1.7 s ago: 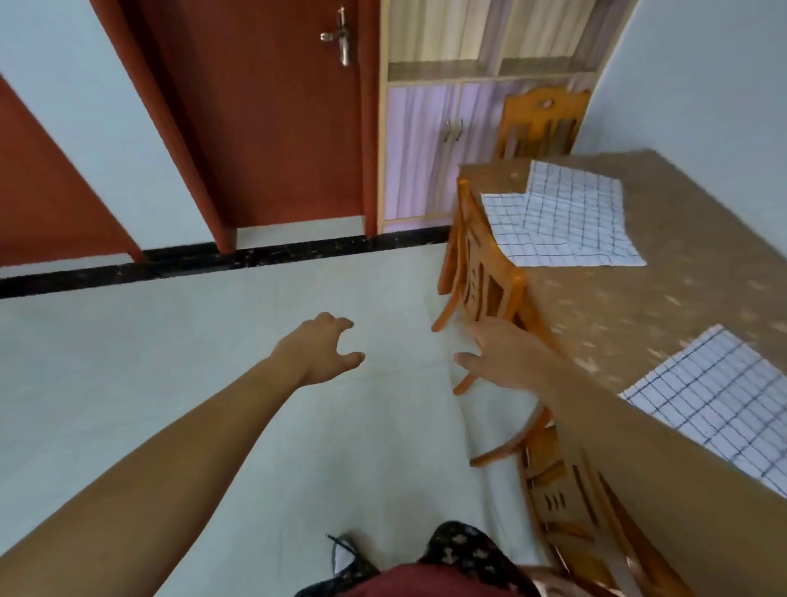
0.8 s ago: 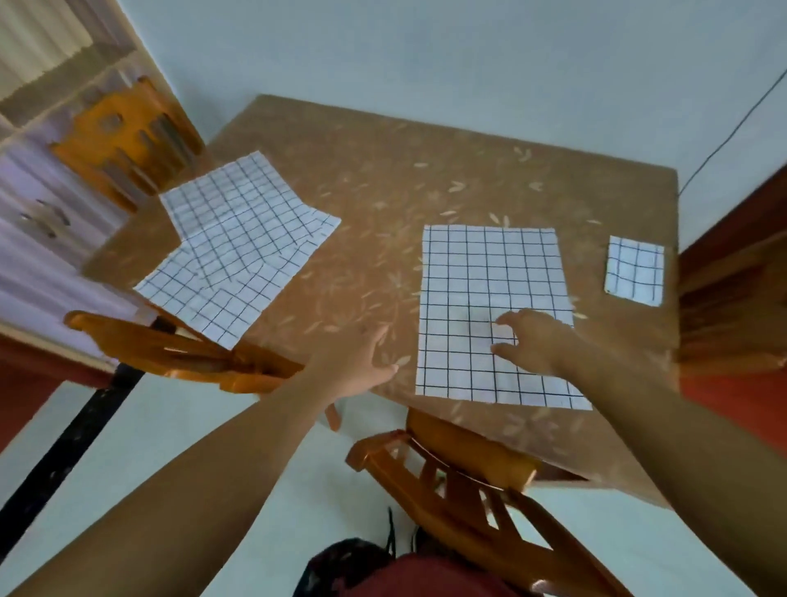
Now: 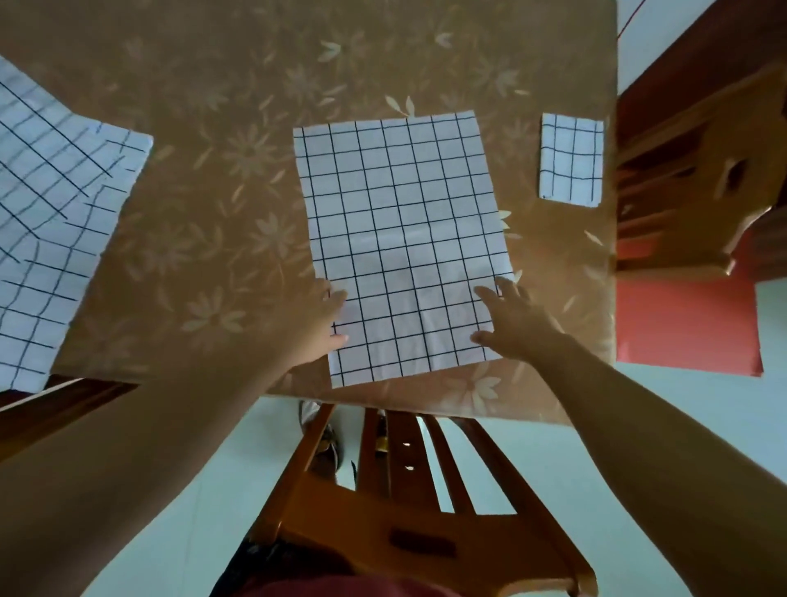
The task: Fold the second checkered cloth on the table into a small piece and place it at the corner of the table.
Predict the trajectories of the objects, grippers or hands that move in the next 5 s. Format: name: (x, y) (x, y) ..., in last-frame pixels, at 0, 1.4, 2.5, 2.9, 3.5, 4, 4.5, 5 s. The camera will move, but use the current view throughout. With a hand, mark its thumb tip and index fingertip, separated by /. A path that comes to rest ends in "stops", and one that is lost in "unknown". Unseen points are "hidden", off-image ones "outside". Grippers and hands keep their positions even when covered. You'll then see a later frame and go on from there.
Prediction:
white checkered cloth: (403, 244) (373, 254) (267, 252) (302, 267) (299, 289) (287, 280) (259, 317) (250, 176)
left hand: (348, 336)/(342, 295) (313, 273)/(307, 255) (60, 172)/(27, 186) (70, 249)/outside (57, 213)/(17, 231) (146, 208)/(174, 158) (164, 208)/(187, 145) (185, 272)/(195, 143)
right hand: (472, 336)/(480, 288) (410, 252)/(404, 241) outside/(145, 4) outside/(504, 53) (528, 120)/(532, 195) (291, 228)/(342, 276) (173, 195)/(220, 309) (198, 362)/(150, 158)

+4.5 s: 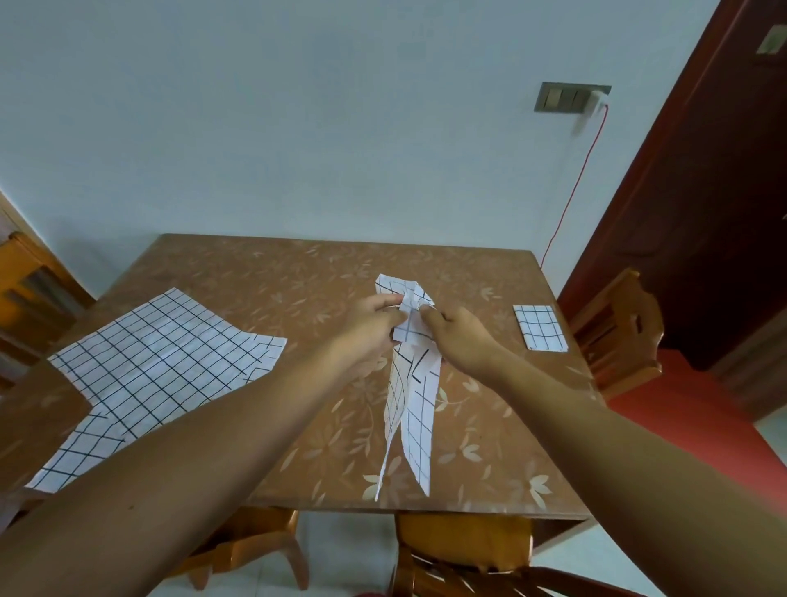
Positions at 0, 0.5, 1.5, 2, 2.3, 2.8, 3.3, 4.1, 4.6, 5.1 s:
white checkered cloth: (414, 375) (416, 313) (388, 398) (370, 372) (390, 369) (390, 365) (387, 370) (417, 364) (413, 361) (408, 361)
left hand: (410, 314)/(411, 299) (424, 327)/(415, 298) (393, 315)/(400, 315) (368, 288)/(380, 289) (336, 285)/(342, 277) (338, 284)/(346, 279) (326, 289)/(342, 296) (355, 307)/(353, 292) (350, 309)/(347, 305) (343, 301)/(344, 301)
right hand: (423, 305)/(435, 335) (421, 361)/(404, 302) (470, 334)/(437, 295) (470, 340)/(451, 329) (465, 337)/(474, 333) (469, 318)/(452, 323) (472, 319)/(480, 338) (486, 297)/(497, 304) (483, 291)/(485, 297) (483, 295)/(482, 299)

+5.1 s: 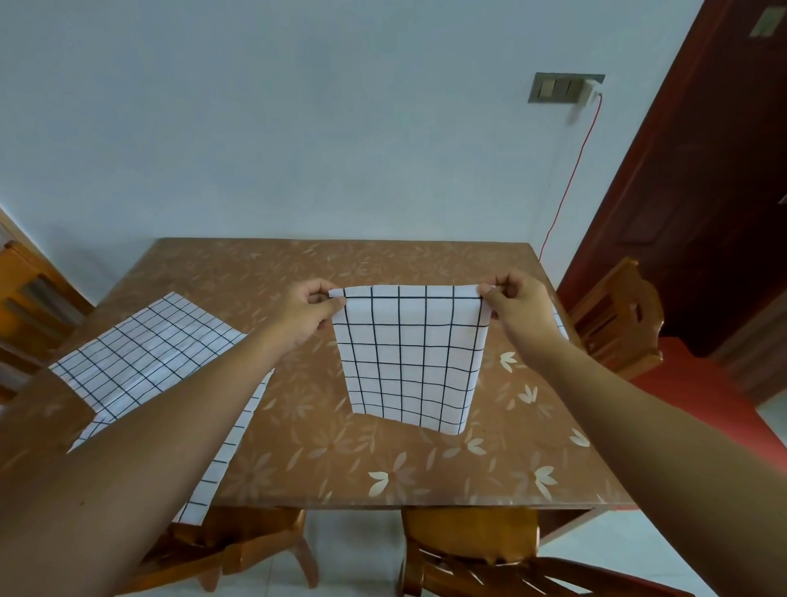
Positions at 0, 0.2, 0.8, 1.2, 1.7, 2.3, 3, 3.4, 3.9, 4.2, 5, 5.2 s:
white checkered cloth: (409, 357) (409, 354) (443, 374) (435, 381) (443, 382) (463, 344) (491, 328) (531, 342) (530, 344) (487, 330) (498, 340) (500, 335)
left hand: (343, 299)/(344, 299) (340, 299)/(343, 298) (427, 307)/(426, 306) (421, 304)/(419, 296) (422, 286)/(423, 288) (392, 254)/(399, 255) (371, 283)/(377, 283) (475, 334)/(469, 282) (524, 332)/(516, 330) (504, 300)/(463, 295) (434, 317)/(416, 302) (445, 314)/(430, 298)
right hand: (483, 289)/(482, 292) (483, 286)/(479, 289) (442, 290)/(445, 264) (432, 308)/(444, 317) (441, 319)/(460, 327) (548, 331)/(566, 340) (573, 264)/(574, 281) (521, 275)/(528, 284) (546, 259)/(550, 273) (563, 277)/(545, 300) (539, 297)/(542, 298) (539, 295)/(541, 296)

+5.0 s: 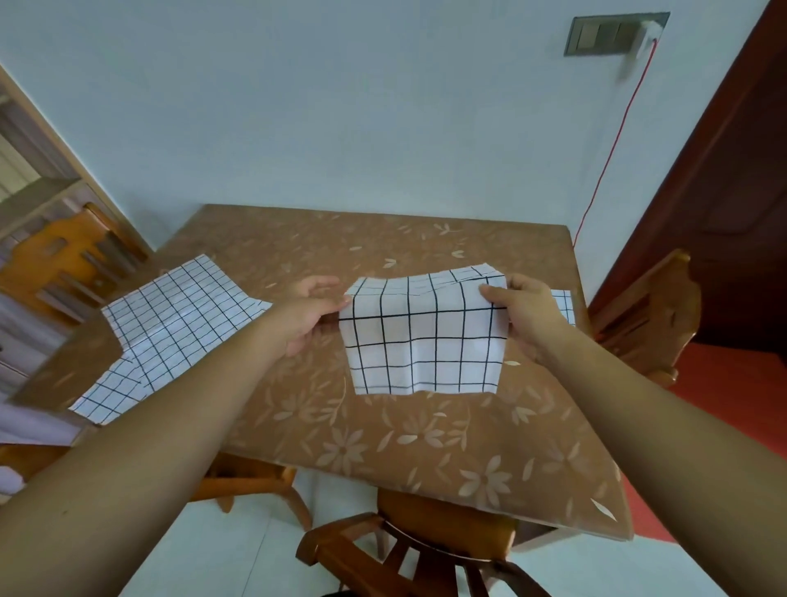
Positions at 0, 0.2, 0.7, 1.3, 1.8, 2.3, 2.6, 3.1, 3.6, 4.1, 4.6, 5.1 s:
white checkered cloth: (424, 332) (424, 327) (425, 335) (419, 333) (403, 327) (375, 317) (322, 329) (294, 347) (301, 334) (296, 323) (282, 308) (283, 326)
left hand: (353, 301)/(346, 283) (362, 299)/(356, 281) (356, 295)/(360, 285) (341, 297)/(357, 290) (341, 300)/(341, 292) (305, 272)/(304, 280) (286, 250)/(285, 257) (277, 312)/(291, 292) (278, 286)/(259, 289) (281, 269)/(278, 263) (274, 253)/(281, 251) (272, 261)/(274, 253)
right hand: (480, 290)/(483, 291) (478, 288)/(481, 290) (479, 288)/(476, 289) (477, 284)/(490, 274) (464, 305)/(463, 298) (438, 284)/(453, 294) (404, 302)/(415, 308) (307, 311)/(305, 316) (338, 303)/(336, 294) (350, 298)/(353, 263) (359, 284)/(357, 290) (339, 283)/(360, 295)

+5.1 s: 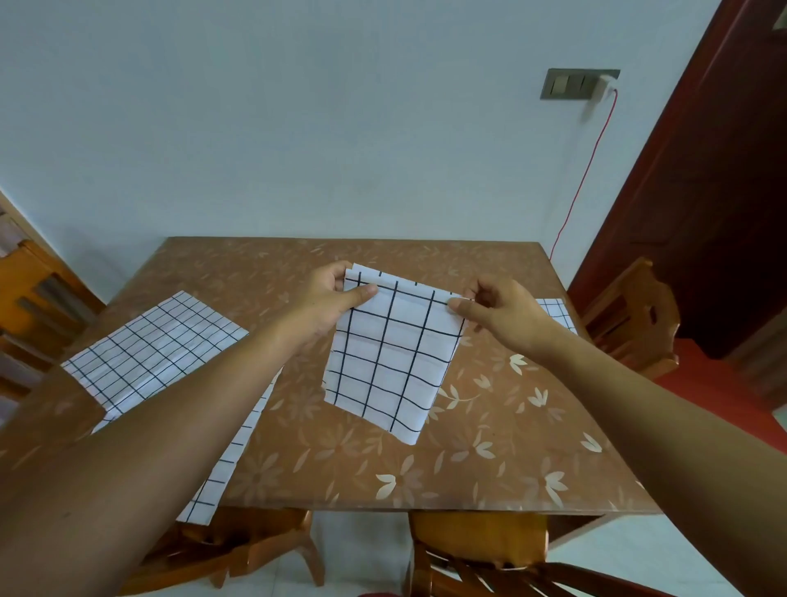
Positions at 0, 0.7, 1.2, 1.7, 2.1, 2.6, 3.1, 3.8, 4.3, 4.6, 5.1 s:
white checkered cloth: (393, 351) (397, 336) (398, 332) (412, 350) (431, 335) (460, 349) (494, 336) (498, 342) (495, 332) (491, 333) (485, 343)
left hand: (376, 287)/(376, 279) (357, 268)/(370, 272) (359, 264)/(364, 281) (373, 307)/(382, 310) (388, 315)/(398, 304) (412, 306)/(426, 315) (460, 338)/(464, 310) (475, 365)/(470, 344) (442, 347)/(464, 346) (460, 359)/(458, 345) (459, 365)/(454, 326)
right hand: (451, 302)/(470, 312) (459, 280)/(464, 292) (440, 322)/(431, 320) (465, 331)/(451, 322) (486, 326)/(472, 314) (520, 314)/(520, 322) (529, 342)/(520, 322) (529, 345)/(519, 330) (533, 353)/(521, 333) (530, 355)/(520, 338) (526, 357)/(514, 332)

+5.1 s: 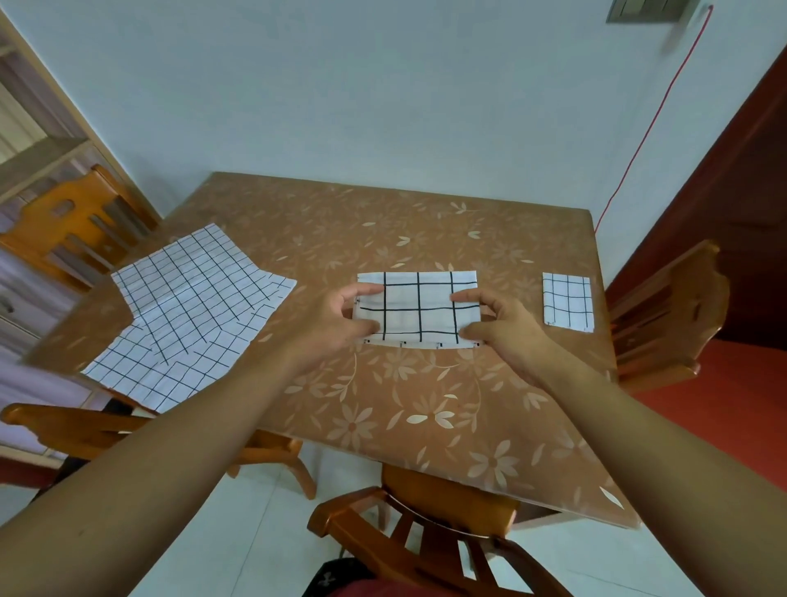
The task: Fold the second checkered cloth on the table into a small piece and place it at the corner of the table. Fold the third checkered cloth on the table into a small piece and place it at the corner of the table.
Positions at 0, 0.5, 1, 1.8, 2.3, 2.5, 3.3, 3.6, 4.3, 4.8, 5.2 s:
white checkered cloth: (417, 309) (404, 342) (397, 376) (401, 389) (401, 389) (401, 389) (398, 387) (398, 403) (421, 405) (429, 397) (423, 390)
left hand: (378, 327)/(385, 286) (365, 361)/(368, 311) (363, 389)/(371, 348) (386, 369)/(387, 350) (396, 396)/(394, 365) (395, 393)/(393, 362) (381, 383)/(384, 355) (375, 378)/(375, 376) (396, 393)/(401, 384) (395, 412)/(397, 384) (374, 392)/(376, 363)
right hand: (461, 332)/(451, 302) (442, 361)/(444, 313) (425, 402)/(433, 357) (415, 379)/(421, 358) (401, 399)/(419, 369) (402, 396)/(420, 367) (420, 386)/(429, 365) (436, 394)/(433, 384) (458, 415)/(451, 399) (458, 429)/(463, 398) (443, 392)/(444, 371)

